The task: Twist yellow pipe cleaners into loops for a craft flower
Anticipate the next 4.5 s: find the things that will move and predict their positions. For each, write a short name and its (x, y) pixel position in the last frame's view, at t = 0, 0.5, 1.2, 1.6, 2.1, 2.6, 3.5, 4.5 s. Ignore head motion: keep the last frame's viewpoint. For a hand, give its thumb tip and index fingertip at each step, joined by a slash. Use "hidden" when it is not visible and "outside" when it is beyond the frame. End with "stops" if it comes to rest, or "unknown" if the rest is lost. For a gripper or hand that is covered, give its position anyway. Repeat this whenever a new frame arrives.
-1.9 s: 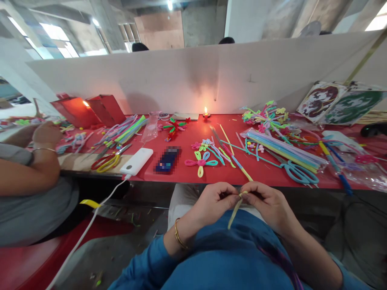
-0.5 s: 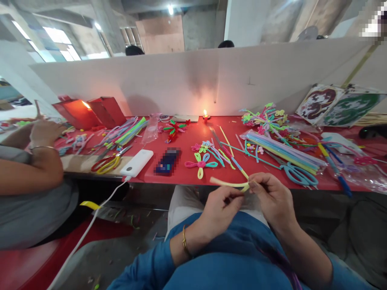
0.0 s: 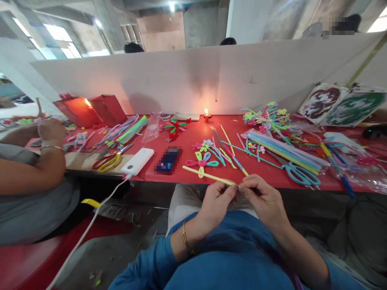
yellow pipe cleaners twisted together: (235, 185) (239, 195) (238, 203) (236, 192) (238, 197) (236, 199) (234, 192) (232, 193)
left hand: (237, 185)/(239, 195) (238, 197)/(242, 199) (236, 202)/(243, 202) (239, 193)/(240, 201) (243, 193)/(239, 205) (240, 194)/(237, 205) (232, 192)/(234, 197) (234, 190)/(234, 200)
right hand: (242, 187)/(241, 190) (244, 185)/(249, 205) (242, 192)/(247, 208) (244, 195)/(243, 202) (249, 199)/(242, 202) (248, 201)/(243, 205) (238, 191)/(241, 202) (241, 197)/(234, 187)

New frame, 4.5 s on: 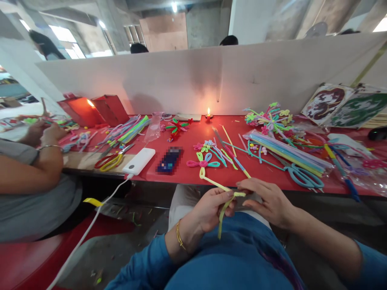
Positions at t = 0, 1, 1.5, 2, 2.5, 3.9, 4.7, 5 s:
yellow pipe cleaners twisted together: (233, 194) (231, 183) (238, 182) (239, 186) (237, 195) (245, 201) (244, 197) (243, 193)
left hand: (236, 192)/(235, 201) (227, 184)/(225, 183) (231, 190)/(231, 185) (231, 189)/(233, 196) (235, 198)/(235, 210) (240, 196)/(240, 209) (243, 201)/(240, 214) (240, 196)/(242, 206)
right hand: (243, 199)/(236, 189) (234, 189)/(228, 186) (235, 185)/(232, 187) (236, 187)/(231, 192) (236, 197)/(233, 198) (249, 201)/(240, 200) (250, 198)/(247, 202) (247, 195)/(243, 192)

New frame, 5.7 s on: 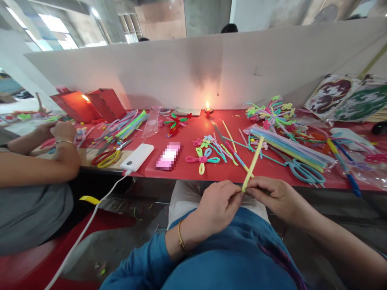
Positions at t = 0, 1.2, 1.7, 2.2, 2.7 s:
left hand: (241, 194)/(243, 202) (237, 192)/(239, 193) (246, 202)/(243, 208) (234, 191)/(235, 195) (239, 194)/(239, 198)
right hand: (247, 190)/(242, 194) (245, 192)/(238, 195) (251, 193)/(245, 198) (249, 184)/(248, 184) (242, 188)/(243, 199)

